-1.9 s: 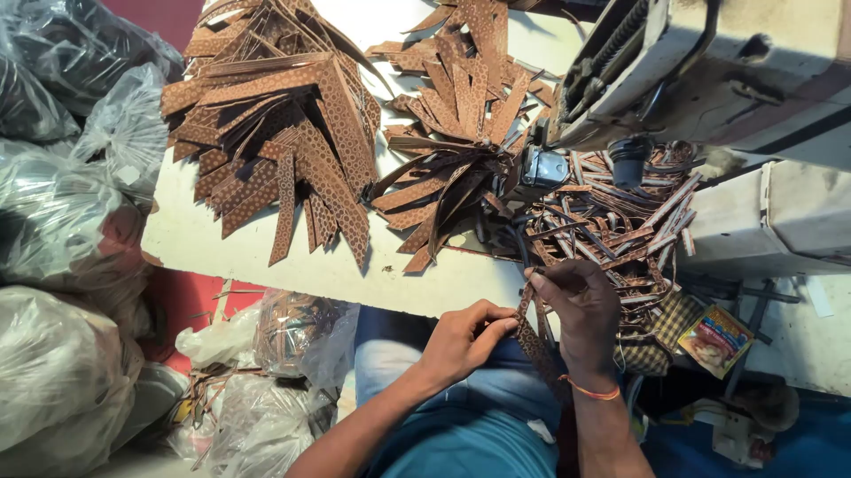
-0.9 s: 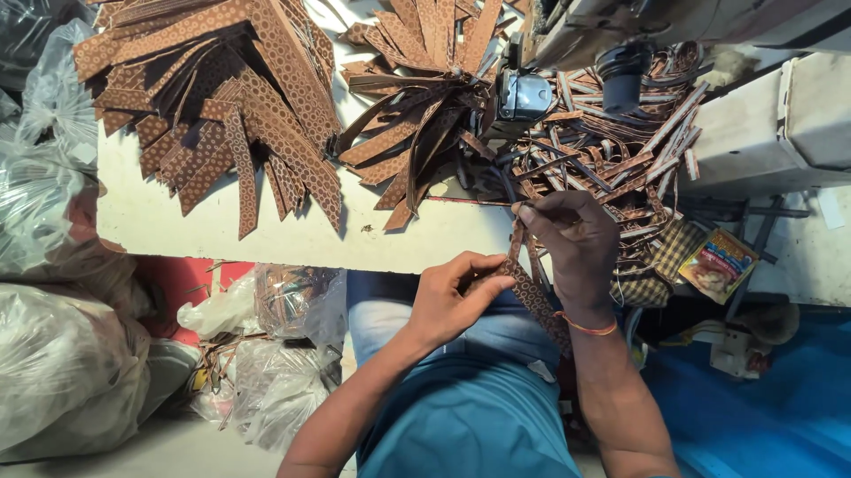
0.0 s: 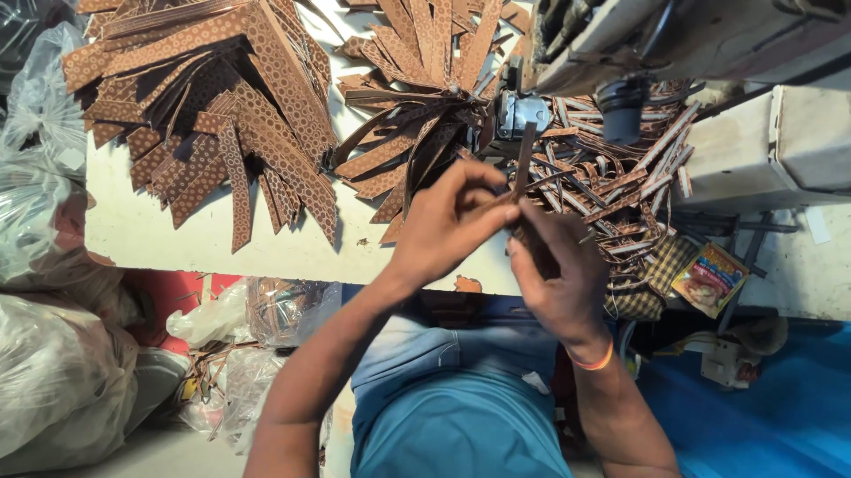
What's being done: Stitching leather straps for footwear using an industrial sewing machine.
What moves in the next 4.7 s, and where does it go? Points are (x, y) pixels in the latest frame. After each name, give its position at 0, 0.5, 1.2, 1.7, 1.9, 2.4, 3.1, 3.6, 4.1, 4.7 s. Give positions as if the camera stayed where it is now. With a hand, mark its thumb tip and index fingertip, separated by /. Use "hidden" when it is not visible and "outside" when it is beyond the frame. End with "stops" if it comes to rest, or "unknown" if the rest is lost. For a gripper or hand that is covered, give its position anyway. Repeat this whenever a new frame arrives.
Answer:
V-shaped patterned brown leather strap: (523, 228) (518, 165) (522, 159) (495, 146) (494, 135) (486, 116) (489, 134) (486, 130) (474, 103) (472, 62)
thin brown leather strip: (524, 166) (484, 193) (486, 197) (490, 176) (499, 179) (499, 167) (513, 114) (527, 104) (496, 20) (488, 32)
left hand: (510, 212)/(499, 178) (489, 134)/(481, 117) (488, 131)/(475, 114) (473, 117)/(479, 113) (487, 125)/(477, 107) (482, 115)/(479, 83) (476, 92)/(478, 79) (471, 105)/(474, 99) (490, 156)/(485, 129) (499, 132)/(490, 104)
right hand: (512, 244)/(526, 203) (499, 166)/(515, 124) (499, 161)/(518, 120) (507, 154)/(494, 146) (495, 166)/(491, 155) (519, 135)/(509, 112) (495, 175)/(499, 136) (523, 155)/(509, 128) (536, 152)/(518, 110) (641, 147)/(647, 119)

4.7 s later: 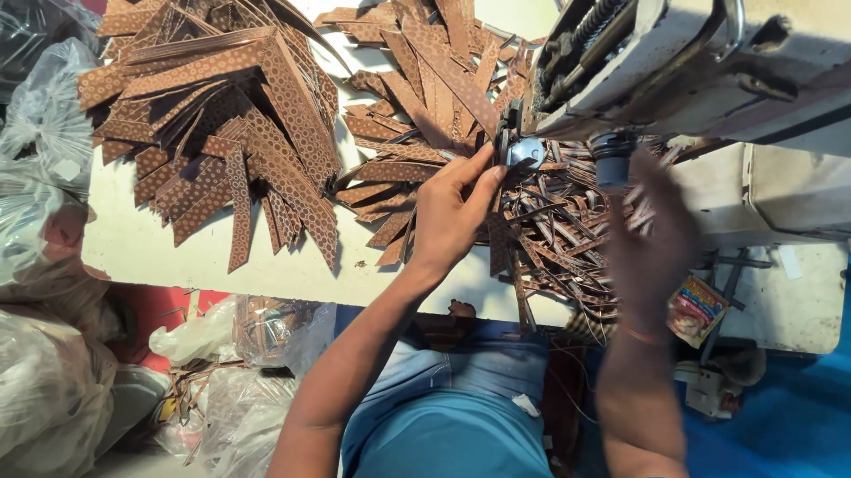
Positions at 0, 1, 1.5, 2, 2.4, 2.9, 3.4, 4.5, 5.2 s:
V-shaped patterned brown leather strap: (469, 101) (456, 113) (424, 118) (430, 131) stops
thin brown leather strip: (487, 77) (480, 101) stops
V-shaped patterned brown leather strap: (235, 165) (235, 165) (235, 165) (235, 165) (195, 168) (197, 199) (530, 303) (517, 324) (524, 342)
thin brown leather strip: hidden hidden hidden hidden (574, 230) (571, 239) (519, 263) (519, 285) (524, 306)
left hand: (497, 172)/(488, 145) (523, 217)/(471, 152) (458, 175)/(460, 122) (383, 250)/(382, 232) (211, 171)/(193, 138) (229, 203)/(231, 188) (506, 298)/(506, 272) (507, 326)/(518, 307) (515, 339)/(518, 326)
right hand: (628, 190)/(633, 166) outside (636, 186)/(642, 176) (641, 185)/(643, 180) (578, 244)/(586, 229) (571, 282)/(581, 257) (515, 313)/(515, 287) (525, 311)/(524, 300) (527, 308)/(536, 296)

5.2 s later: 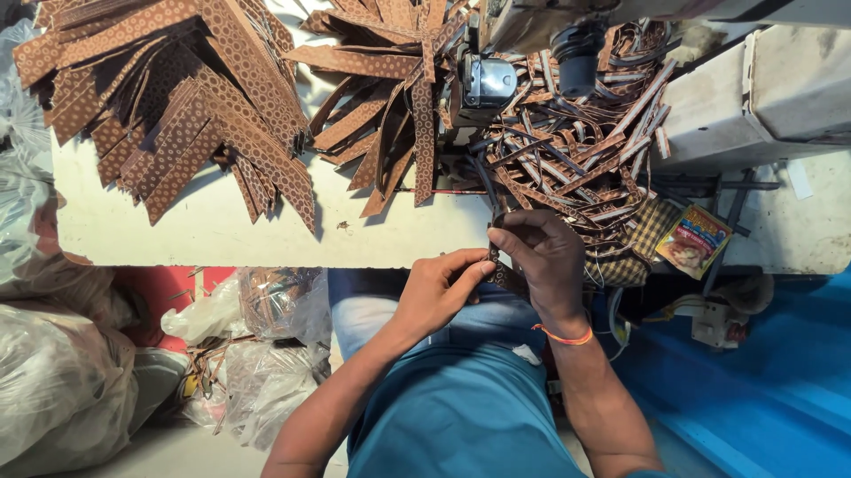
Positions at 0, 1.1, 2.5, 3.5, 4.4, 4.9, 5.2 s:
V-shaped patterned brown leather strap: (504, 275) (485, 235) (478, 124) (481, 118) (457, 102) (450, 84) (417, 66)
thin brown leather strip: (495, 232) (469, 189) (431, 130) (447, 131) (443, 141) (443, 119) (469, 63)
left hand: (487, 267)/(491, 256) (465, 232)/(458, 221) (443, 88)/(426, 81) (449, 85)/(433, 74) (440, 82)/(432, 64) (432, 77)/(431, 32) (441, 106)/(436, 95)
right hand: (497, 235)/(506, 221) (483, 238)/(491, 204) (452, 125)/(459, 74) (463, 135)/(472, 80) (449, 120)/(443, 99) (465, 84)/(455, 52) (492, 87)/(487, 61)

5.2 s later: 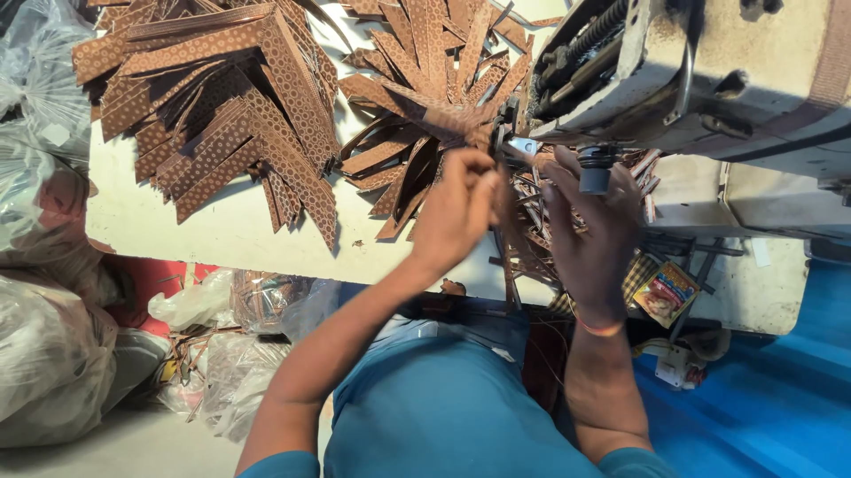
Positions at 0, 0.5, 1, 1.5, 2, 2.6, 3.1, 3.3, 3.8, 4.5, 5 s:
V-shaped patterned brown leather strap: (465, 130) (484, 157) (475, 130) (483, 94) (470, 73) (445, 93) (451, 105) stops
thin brown leather strip: (529, 158) (542, 149) (514, 83) (525, 75) (505, 84) (484, 94) stops
V-shaped patterned brown leather strap: (233, 122) (233, 122) (233, 122) (233, 122) (233, 122) (233, 122) (233, 122) (233, 122) (233, 122) (245, 171) (511, 288)
thin brown leather strip: hidden hidden hidden hidden hidden hidden (609, 214) (562, 230) (479, 267) (482, 296) (486, 302)
left hand: (492, 180)/(486, 166) (488, 128)/(493, 116) (497, 190)/(490, 159) (502, 169)/(499, 134) (507, 104)/(519, 125) (468, 150)/(454, 120) (479, 281)/(484, 273) (521, 273)/(528, 262) (495, 257)/(502, 257) (257, 175)/(239, 175) (478, 268)/(475, 259)
right hand: (548, 184)/(549, 165) (511, 196)/(514, 170) (536, 187)/(522, 152) (574, 197)/(577, 172) (703, 284)/(715, 269) (713, 243)/(726, 232) (617, 211)/(621, 211) (564, 258)/(563, 255) (485, 296)/(479, 275) (489, 279)/(483, 263) (499, 284)/(488, 261)

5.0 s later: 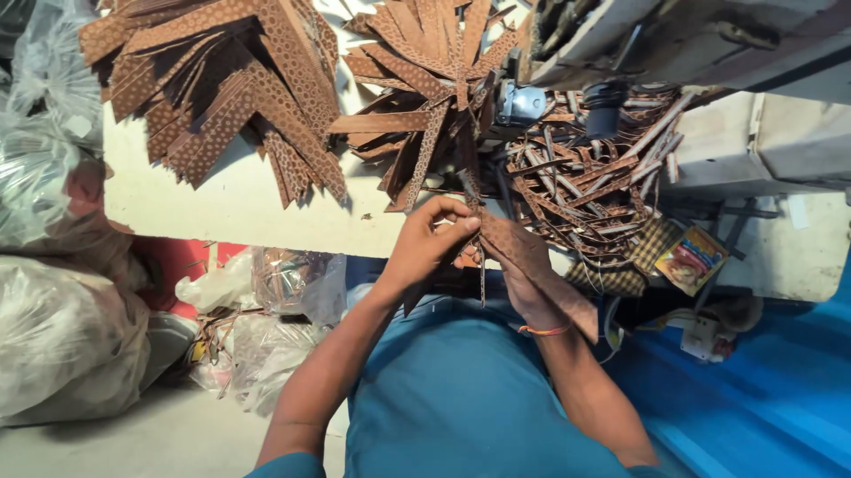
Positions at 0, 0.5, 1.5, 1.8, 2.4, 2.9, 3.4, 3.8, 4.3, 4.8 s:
V-shaped patterned brown leather strap: (505, 242) (508, 240) (509, 261) (514, 267) (515, 266) (513, 269) (520, 272) (518, 269) (501, 245) (507, 153)
thin brown leather strip: (481, 259) (486, 254) (498, 202) (504, 212) (505, 216) (503, 231) (510, 226) (508, 222) (501, 190) (500, 90)
left hand: (471, 223)/(469, 216) (475, 220)/(481, 209) (488, 241)/(499, 220) (498, 255)/(503, 235) (496, 257)/(501, 227) (489, 245)/(488, 244) (503, 261)/(490, 248) (501, 258)/(488, 249) (494, 228)/(479, 212) (489, 126)/(472, 108)
right hand: (493, 238)/(482, 217) (484, 242)/(479, 222) (495, 233)/(495, 221) (506, 232)/(505, 219) (511, 227)/(512, 217) (510, 223)/(523, 201) (515, 211)/(534, 195) (515, 209)/(533, 190) (504, 235)/(507, 218) (495, 159)/(502, 109)

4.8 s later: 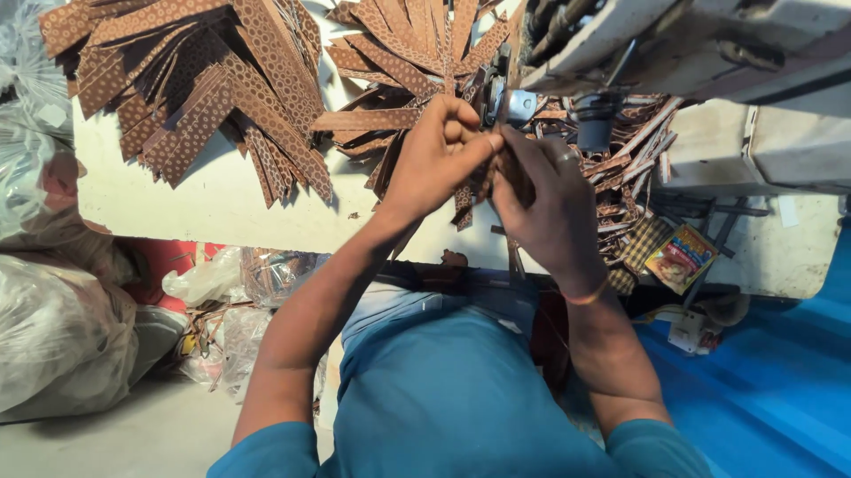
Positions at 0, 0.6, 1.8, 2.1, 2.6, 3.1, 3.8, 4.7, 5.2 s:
V-shaped patterned brown leather strap: (511, 170) (505, 148) (480, 127) (473, 111) (472, 106) (485, 129) (469, 83) (470, 41) (476, 49)
thin brown leather strip: (505, 106) (479, 164) (487, 162) (489, 155) (491, 156) (520, 110) (501, 36) (510, 32) hidden
left hand: (493, 141)/(475, 122) (483, 122)/(472, 111) (489, 127)/(474, 107) (489, 119)/(481, 79) (491, 120)/(479, 75) (474, 133)/(477, 116) (484, 151)/(487, 116) (482, 119)/(480, 90) (483, 80)/(484, 111)
right hand: (499, 176)/(509, 127) (494, 158)/(502, 116) (498, 159)/(498, 143) (517, 144)/(506, 117) (519, 133)/(509, 104) (506, 161)/(507, 135) (530, 142)/(515, 115) (786, 274)/(842, 173) unknown

